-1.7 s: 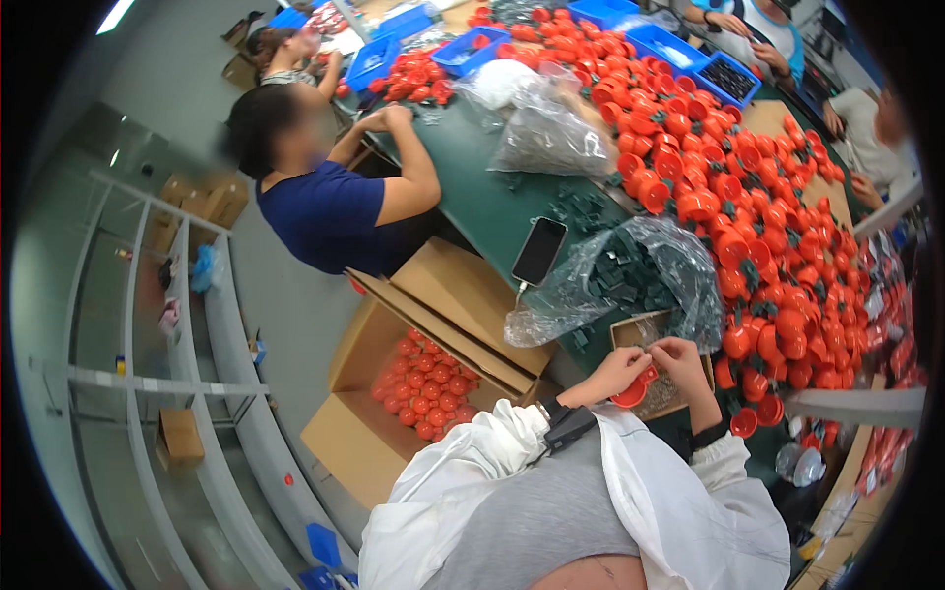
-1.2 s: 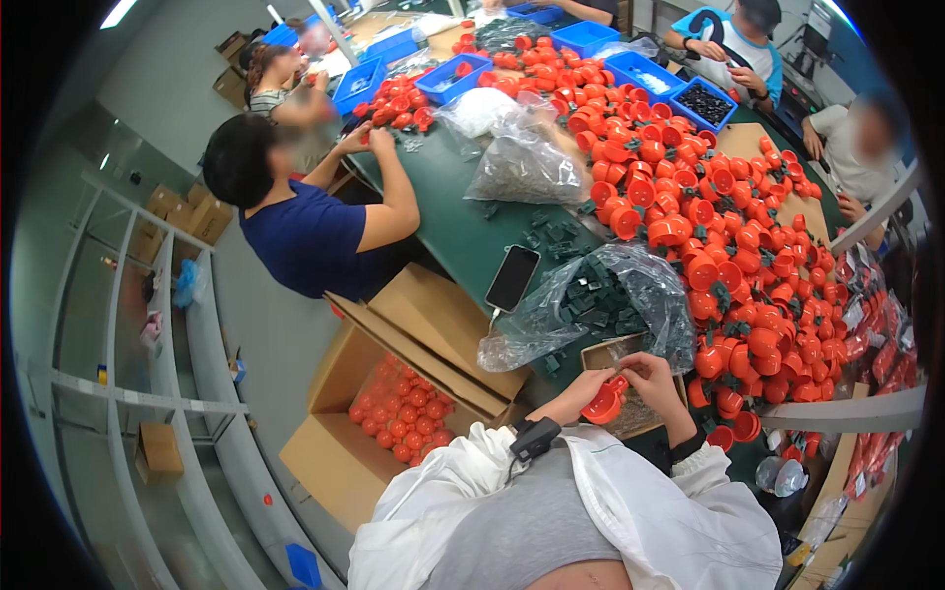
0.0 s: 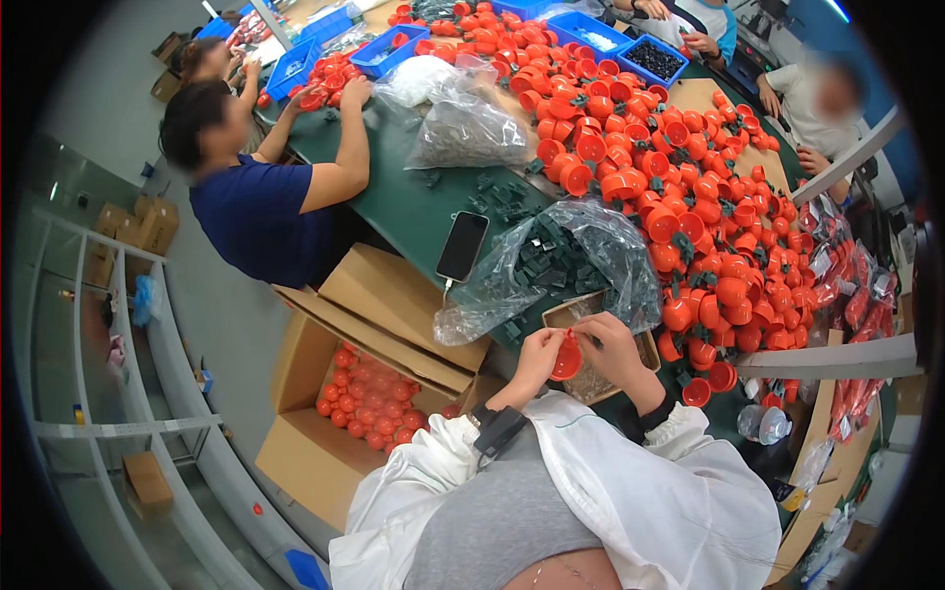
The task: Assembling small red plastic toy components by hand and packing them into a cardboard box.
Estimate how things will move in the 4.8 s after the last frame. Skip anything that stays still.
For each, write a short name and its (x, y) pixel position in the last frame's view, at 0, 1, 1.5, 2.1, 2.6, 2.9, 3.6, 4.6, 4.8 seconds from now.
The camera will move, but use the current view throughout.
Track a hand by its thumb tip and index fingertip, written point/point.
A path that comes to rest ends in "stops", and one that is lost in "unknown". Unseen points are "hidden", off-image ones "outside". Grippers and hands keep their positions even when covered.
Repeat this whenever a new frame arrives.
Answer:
red plastic cup: (564, 358) (507, 373) (503, 381) (508, 377) (506, 372) (500, 372) (500, 375) (521, 384) (518, 381)
dark green plastic clip: hidden hidden hidden (570, 276) (567, 298) (540, 307) hidden (545, 345) (542, 346)
left hand: (561, 333)/(568, 335) (496, 349)/(507, 339) (493, 360)/(500, 349) (504, 358)/(509, 344) (498, 358)/(502, 343) (491, 361)/(501, 347) (485, 354)/(506, 347) (498, 355)/(529, 355) (495, 354)/(524, 354)
right hand: (581, 338)/(581, 333) (527, 242)/(518, 233) (528, 289)/(512, 278) (568, 272)/(565, 265) (564, 296)/(562, 290) (544, 302)/(534, 295) (542, 183)/(531, 173) (552, 360)/(536, 337) (549, 360)/(533, 339)

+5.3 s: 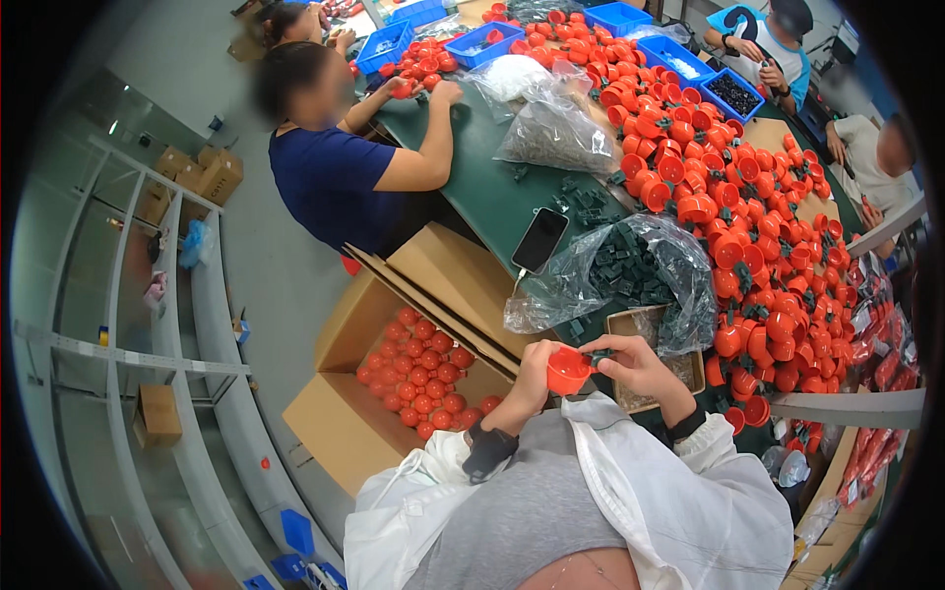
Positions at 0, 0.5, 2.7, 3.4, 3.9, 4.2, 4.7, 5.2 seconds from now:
red plastic cup: hidden hidden hidden (531, 362) (551, 364) (553, 365) (545, 330) (562, 324)
left hand: (552, 344)/(574, 352) (581, 356)/(573, 339) (397, 371)/(404, 368) (516, 336)/(531, 333) (536, 345)/(555, 347) (542, 344)/(557, 346) (534, 307)/(540, 303) (550, 297)/(554, 291)
right hand: (597, 365)/(583, 348) (584, 368)/(578, 344) (637, 337)/(635, 332) (642, 335)/(641, 333) (646, 339)/(645, 333) (642, 338)/(645, 334) (627, 301)/(620, 293) (592, 295)/(586, 289)

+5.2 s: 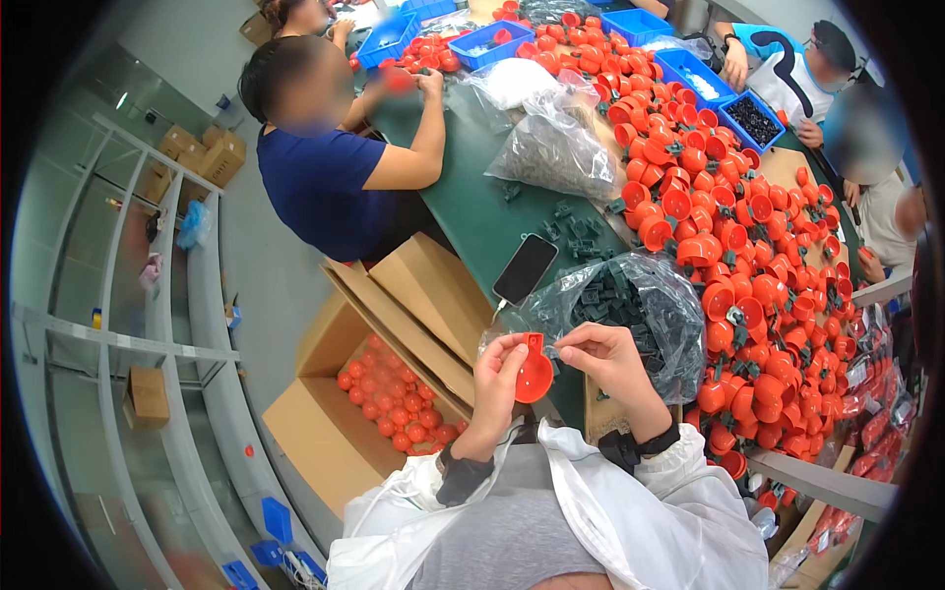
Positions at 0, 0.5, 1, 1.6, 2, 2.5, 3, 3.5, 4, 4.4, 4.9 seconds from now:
red plastic cup: (532, 375) (533, 378) (534, 379) (541, 384) (537, 398) (518, 410) (527, 416) (528, 400) (523, 408) stops
dark green plastic clip: hidden hidden hidden hidden hidden hidden hidden (631, 373) (605, 360) (629, 401) hidden
right hand: (564, 352)/(559, 344) (548, 354)/(542, 346) (549, 353)/(544, 345) (550, 354)/(550, 343) (544, 369)/(538, 355) (589, 289)/(585, 279) (586, 339)/(584, 325) (629, 383)/(630, 356) (600, 364)/(600, 353) (623, 400)/(620, 389) (600, 371)/(598, 365)

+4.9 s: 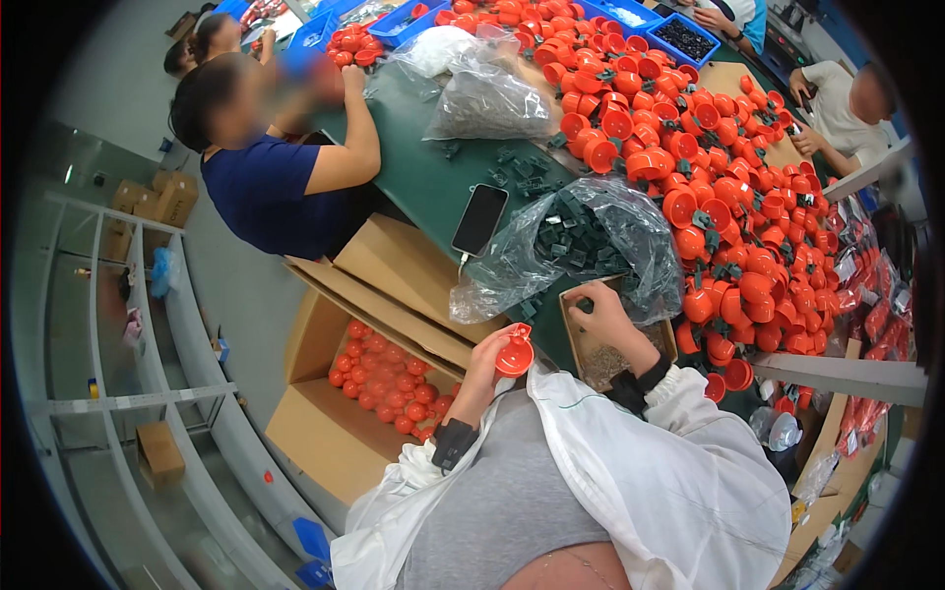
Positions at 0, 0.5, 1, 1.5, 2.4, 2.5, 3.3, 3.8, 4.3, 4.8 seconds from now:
dark green plastic clip: hidden hidden hidden hidden (581, 316) (580, 324) (537, 312) (538, 317) (535, 319) (530, 319)
left hand: (505, 338)/(516, 327) (514, 337)/(525, 325) (516, 332)/(524, 321) (510, 329)/(523, 319) (501, 333)/(520, 321) (498, 333)/(518, 321) (473, 324)/(519, 322) (477, 327)/(515, 327) stops
right hand: (577, 303)/(573, 296) (585, 303)/(585, 298) (545, 328)/(544, 324) (535, 327)/(534, 318) (572, 325)/(565, 314) (576, 323)/(570, 317) (542, 328)/(529, 299) (543, 338)/(527, 309) (541, 337)/(525, 309) (536, 339)/(521, 314)

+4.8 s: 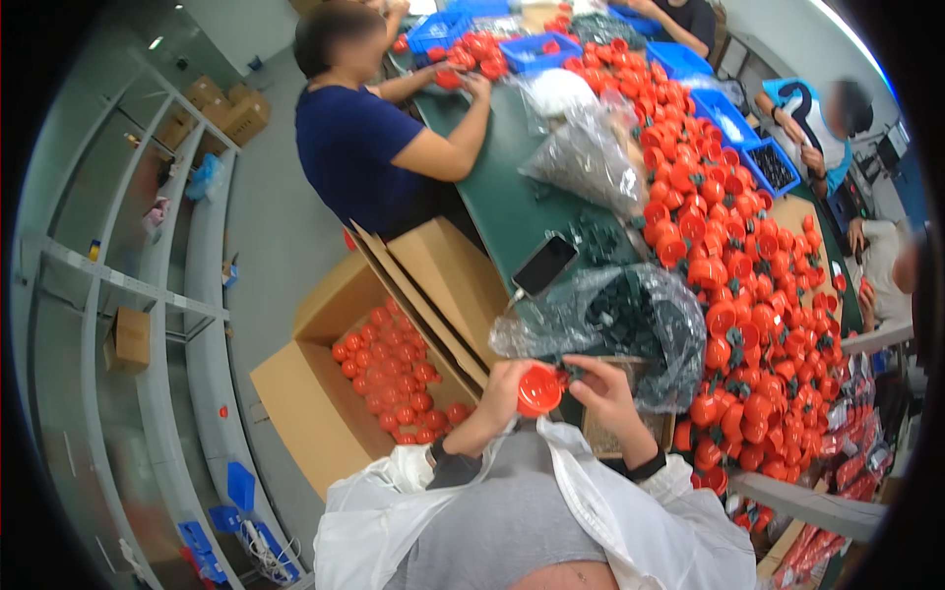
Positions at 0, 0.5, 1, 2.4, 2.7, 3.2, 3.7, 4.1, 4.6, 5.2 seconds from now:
dark green plastic clip: (571, 370) (575, 371) (577, 373) (580, 367) (580, 368) (570, 379) (571, 388) (562, 395) hidden hidden
left hand: (523, 364)/(549, 373) (529, 360)/(555, 364) (533, 368)/(559, 366) (534, 367)/(560, 365) (533, 367)/(559, 365) (525, 366)/(552, 366) (522, 363)/(546, 375) (550, 395)/(542, 383) (550, 396)/(541, 354) (430, 386)/(425, 391)
right hand: (571, 390)/(565, 363) (573, 387)/(567, 360) (575, 388)/(569, 360) (582, 385)/(577, 356) (581, 386)/(576, 357) (572, 390)/(563, 365) (560, 401)/(556, 376) (557, 412)/(551, 388) (573, 394)/(565, 379) (673, 324)/(671, 318)

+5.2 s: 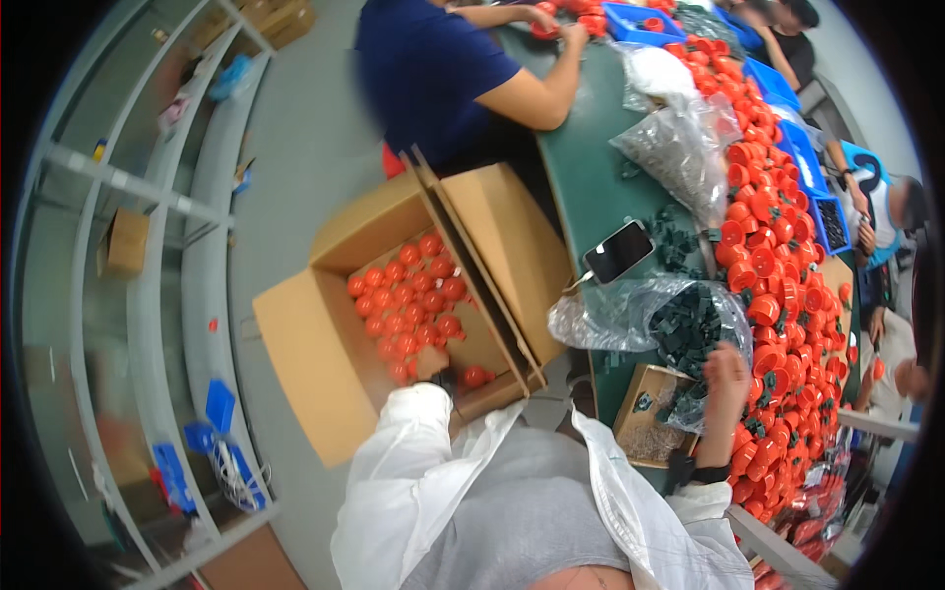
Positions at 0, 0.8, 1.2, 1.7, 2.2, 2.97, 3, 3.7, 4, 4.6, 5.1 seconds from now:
red plastic cup: hidden hidden (386, 314) (505, 367) (554, 423) (572, 424) (573, 422) (590, 418) stops
left hand: (441, 349)/(435, 352) (442, 324)/(432, 312) (368, 304)/(384, 294) (492, 340)/(512, 346) (560, 400)/(566, 405) (578, 402)/(584, 406) (580, 399)/(585, 404) (597, 393)/(601, 393) (599, 396)/(599, 383) stops
right hand: (722, 353)/(720, 345) (662, 357)/(658, 358) (645, 412)/(647, 411) (633, 394)/(639, 390) (649, 394)/(653, 391) (660, 395)/(661, 389) (659, 397)/(660, 392) (646, 390)/(645, 391) (635, 398)/(638, 393) (620, 401)/(625, 396) (615, 396)/(625, 388)

